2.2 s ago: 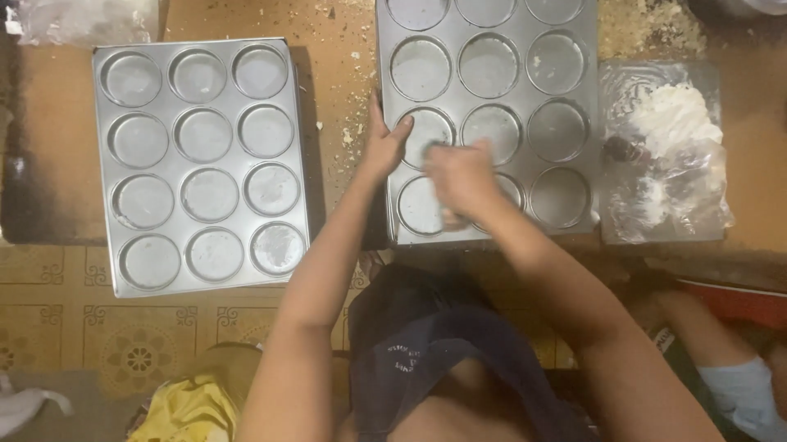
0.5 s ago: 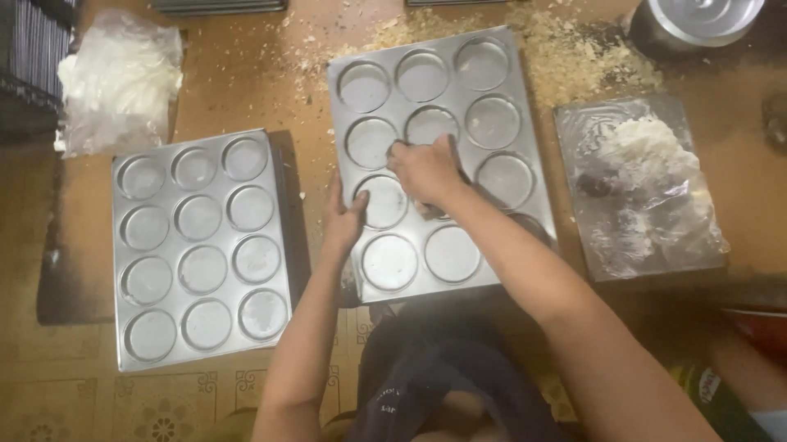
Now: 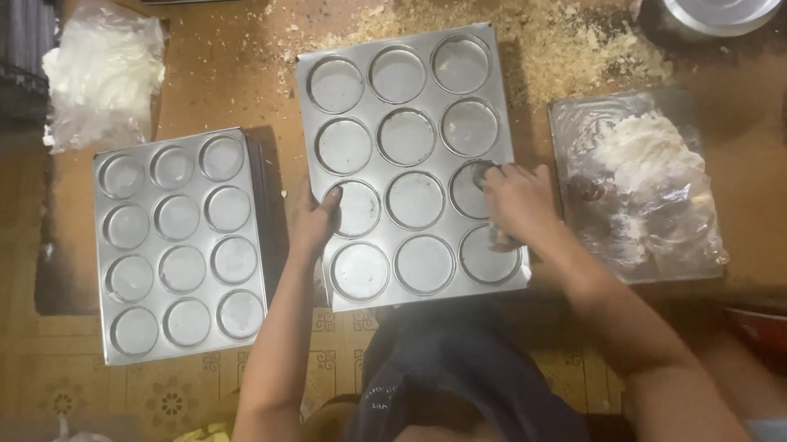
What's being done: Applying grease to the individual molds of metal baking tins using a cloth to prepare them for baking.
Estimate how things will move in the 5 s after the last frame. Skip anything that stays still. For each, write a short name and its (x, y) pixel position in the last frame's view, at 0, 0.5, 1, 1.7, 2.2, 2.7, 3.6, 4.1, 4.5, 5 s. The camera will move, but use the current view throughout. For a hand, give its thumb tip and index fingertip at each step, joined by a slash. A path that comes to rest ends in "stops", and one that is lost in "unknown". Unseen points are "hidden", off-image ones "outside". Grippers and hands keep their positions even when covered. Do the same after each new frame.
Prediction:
twelve-cup metal baking tin: (411, 167) (399, 173) (406, 174) (409, 172) (391, 173) (399, 177) (390, 173) (384, 174) (398, 175) (403, 174)
dark wiping rag: (494, 209) (445, 177) (468, 170) (477, 112) (422, 110) (453, 110) (360, 149) (362, 147) (293, 128) (495, 96)
left hand: (336, 189)/(307, 166) (327, 194)/(298, 166) (332, 196)/(303, 169) (331, 195)/(302, 167) (319, 195)/(294, 166) (326, 198)/(299, 166) (322, 198)/(297, 168) (320, 196)/(297, 169) (324, 195)/(300, 170) (328, 196)/(302, 172)
right hand: (484, 192)/(487, 193) (453, 129)/(452, 126) (467, 123)/(464, 123) (452, 82)/(449, 80) (435, 66)/(432, 65) (453, 64)/(451, 63) (368, 108)/(372, 101) (393, 115)/(401, 107) (306, 104)/(307, 105) (501, 75)/(503, 77)

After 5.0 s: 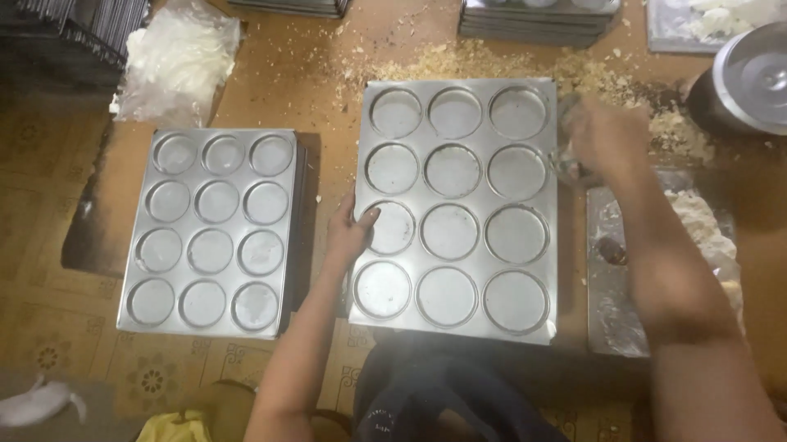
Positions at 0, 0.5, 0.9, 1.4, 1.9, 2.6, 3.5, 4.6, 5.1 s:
twelve-cup metal baking tin: (453, 204) (449, 201) (255, 198) (299, 178) (372, 189) (455, 201) (449, 206) (440, 208) (439, 207)
dark wiping rag: (568, 150) (397, 244) (520, 342) (562, 303) (570, 301) stops
small brown greasing cloth wad: (611, 250) (611, 250) (611, 250) (611, 250) (623, 249) (644, 255) (517, 223) (444, 89) (368, 164)
left hand: (378, 211)/(356, 184) (372, 209)/(355, 184) (201, 166)/(178, 138) (270, 196)/(265, 154) unknown
right hand: (566, 130)/(567, 132) (396, 217)/(401, 214) (560, 263)/(560, 279) (566, 272)/(566, 270) (600, 259)/(616, 242) (633, 261)/(646, 263) (504, 228)/(505, 212) (437, 103)/(445, 89) (373, 169)/(373, 156)

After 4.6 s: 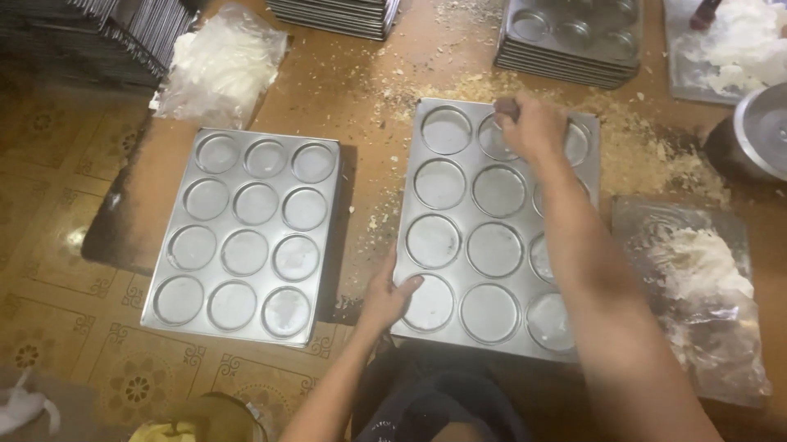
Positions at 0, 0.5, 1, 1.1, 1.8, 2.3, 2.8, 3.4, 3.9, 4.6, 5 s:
twelve-cup metal baking tin: (497, 221) (498, 222) (453, 221) (448, 222) (472, 218) (501, 217) (496, 215) (484, 214) (400, 214) (257, 229) (240, 227)
small brown greasing cloth wad: (505, 110) (432, 173) (602, 192) (677, 207) (586, 216) (470, 232) (436, 340) (496, 254) (493, 207) (589, 271) (660, 291)
left hand: (421, 281)/(395, 243) (419, 277)/(395, 240) (429, 275)/(398, 245) (440, 276)/(409, 233) (425, 275)/(395, 245) (393, 271)/(390, 248) (394, 271)/(394, 247) (415, 248)/(396, 239) (306, 228)/(296, 222) (175, 241)/(155, 231) (315, 229)/(278, 197)
right hand: (494, 123)/(501, 111) (432, 179)/(432, 166) (587, 202)/(597, 187) (661, 213)/(673, 197) (591, 219)/(595, 213) (460, 246)/(460, 227) (441, 349)/(427, 327) (495, 267)/(488, 250) (481, 213)/(483, 200) (587, 271)/(600, 269) (664, 287)/(671, 280)

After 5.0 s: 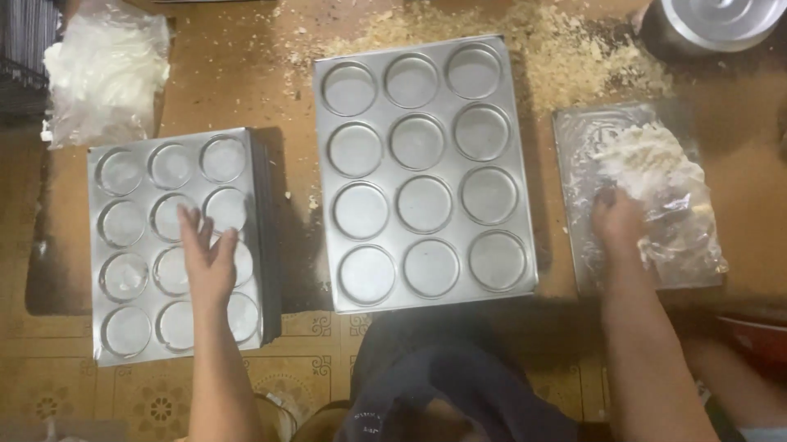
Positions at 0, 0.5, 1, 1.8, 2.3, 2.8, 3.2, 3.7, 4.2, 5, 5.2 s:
dark wiping rag: hidden (546, 268) (374, 211) (354, 174) (299, 133) (456, 104) (364, 86) (314, 69) (428, 103) (474, 105) (431, 94)
small brown greasing cloth wad: (607, 199) (579, 194) stops
left hand: (226, 233)/(175, 210) (352, 204)/(312, 183) (337, 200)/(311, 176) (336, 198)/(313, 178) (327, 197)/(309, 170) (330, 200)/(308, 172) stops
right hand: (610, 195)/(618, 185) (535, 226)/(541, 218) (365, 170)/(371, 170) (380, 153)/(388, 152) (337, 119)/(343, 117) (484, 81)/(490, 81) (370, 80)/(373, 76) (331, 62)/(334, 62) (454, 107)/(462, 106) (479, 99)/(480, 90) (449, 74)/(446, 72)

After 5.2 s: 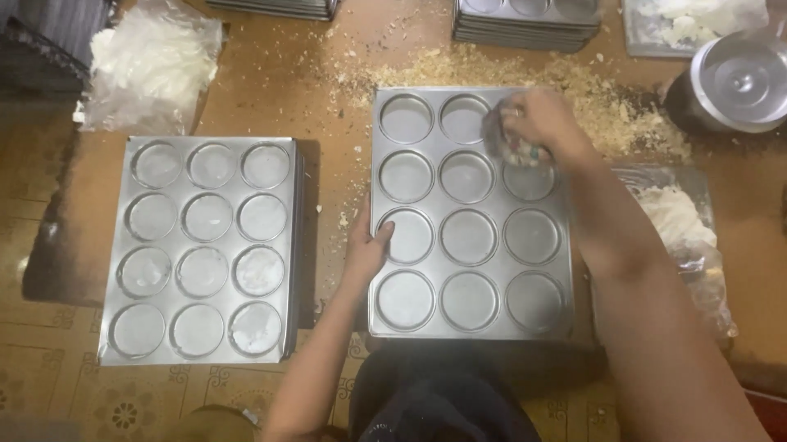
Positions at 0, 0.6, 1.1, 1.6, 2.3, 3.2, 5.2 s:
twelve-cup metal baking tin: (469, 209) (472, 206) (473, 210) (465, 209) (467, 214) (469, 205) (388, 145)
dark wiping rag: (508, 138) (483, 198) (572, 175) (504, 291) (562, 231) (436, 311) (570, 289)
left hand: (390, 224)/(368, 192) (394, 223)/(370, 196) (395, 225)/(372, 199) (390, 223)/(367, 195) (389, 228)/(366, 200) (398, 221)/(361, 202) (333, 163)/(293, 145)
right hand: (511, 119)/(507, 116) (496, 198)/(493, 197) (563, 167)/(566, 159) (508, 279)/(515, 277) (570, 218)/(581, 219) (465, 265)/(437, 264) (596, 250)/(611, 233)

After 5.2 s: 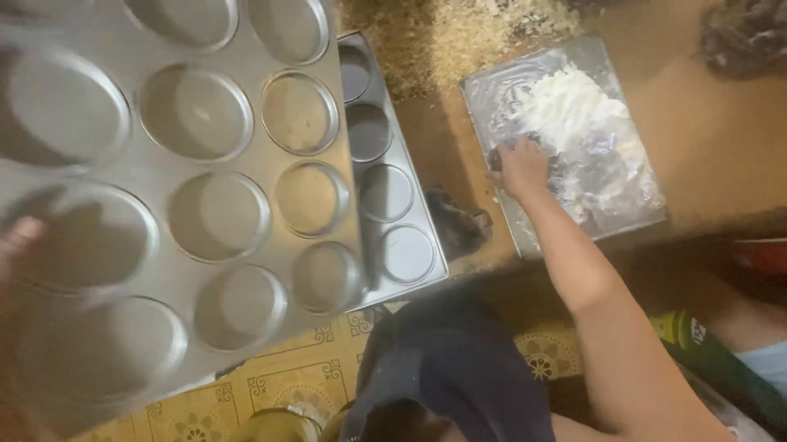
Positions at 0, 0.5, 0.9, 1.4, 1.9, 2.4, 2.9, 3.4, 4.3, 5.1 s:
twelve-cup metal baking tin: (172, 172) (317, 183) (308, 190) (293, 202) (301, 196) (299, 197) (286, 206) (298, 196) (313, 185) (280, 210)
small brown greasing cloth wad: (502, 157) (522, 124) (393, 261) (358, 213) (326, 101) (316, 63) (180, 148) (267, 159) (477, 91) (234, 246)
left hand: (93, 221)/(55, 217) (250, 224)/(222, 210) (267, 286)/(228, 265) (255, 298)/(229, 272) (257, 291)/(229, 268) (252, 292)/(226, 269) (247, 297)/(227, 271) (256, 287)/(230, 266) (263, 289)/(220, 271) (224, 303)/(231, 278)
right hand: (492, 174)/(502, 150) (522, 115)/(523, 112) (398, 266)/(388, 249) (360, 211)/(350, 195) (329, 113)/(324, 95) (311, 74)/(311, 54) (188, 156)/(183, 142) (266, 173)/(260, 157) (464, 103)/(465, 106) (245, 260)/(237, 247)

